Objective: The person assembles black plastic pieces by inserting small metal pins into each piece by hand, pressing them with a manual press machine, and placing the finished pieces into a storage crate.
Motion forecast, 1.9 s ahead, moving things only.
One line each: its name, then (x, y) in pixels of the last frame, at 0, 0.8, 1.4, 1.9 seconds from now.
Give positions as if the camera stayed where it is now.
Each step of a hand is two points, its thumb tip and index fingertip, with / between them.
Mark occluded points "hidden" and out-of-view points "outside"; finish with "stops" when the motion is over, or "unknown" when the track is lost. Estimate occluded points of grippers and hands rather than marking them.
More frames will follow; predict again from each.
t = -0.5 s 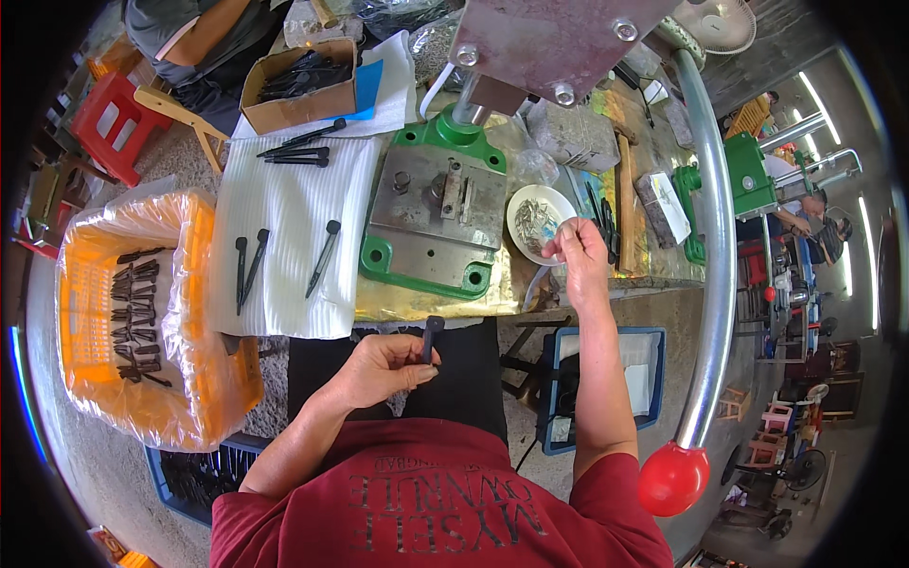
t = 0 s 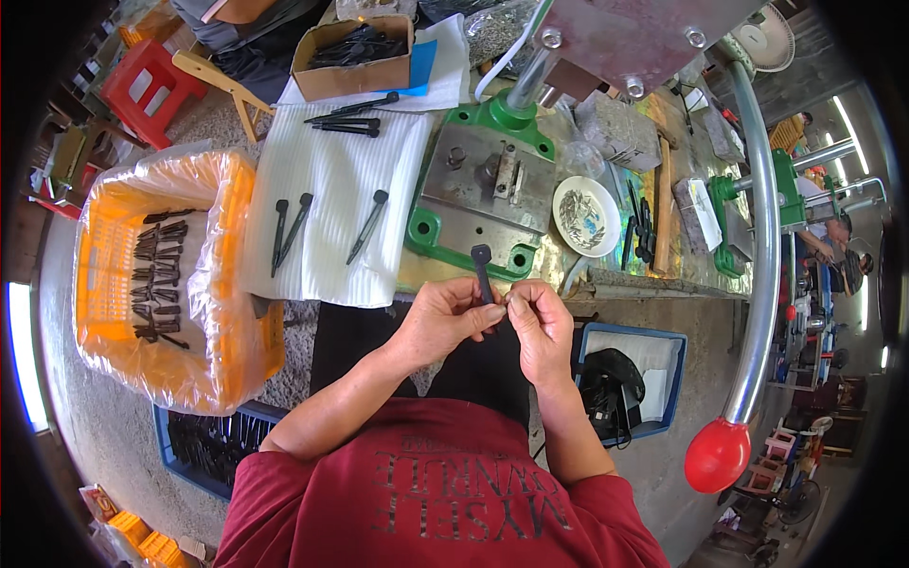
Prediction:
black plastic piece with round head: (484, 281) (448, 278) stops
small metal pin: (507, 301) (494, 317) stops
left hand: (500, 311)/(503, 304) (460, 288)/(467, 282) stops
right hand: (518, 297)/(517, 299) (503, 321)/(501, 326) (494, 324)/(495, 334) (494, 320)/(494, 324)

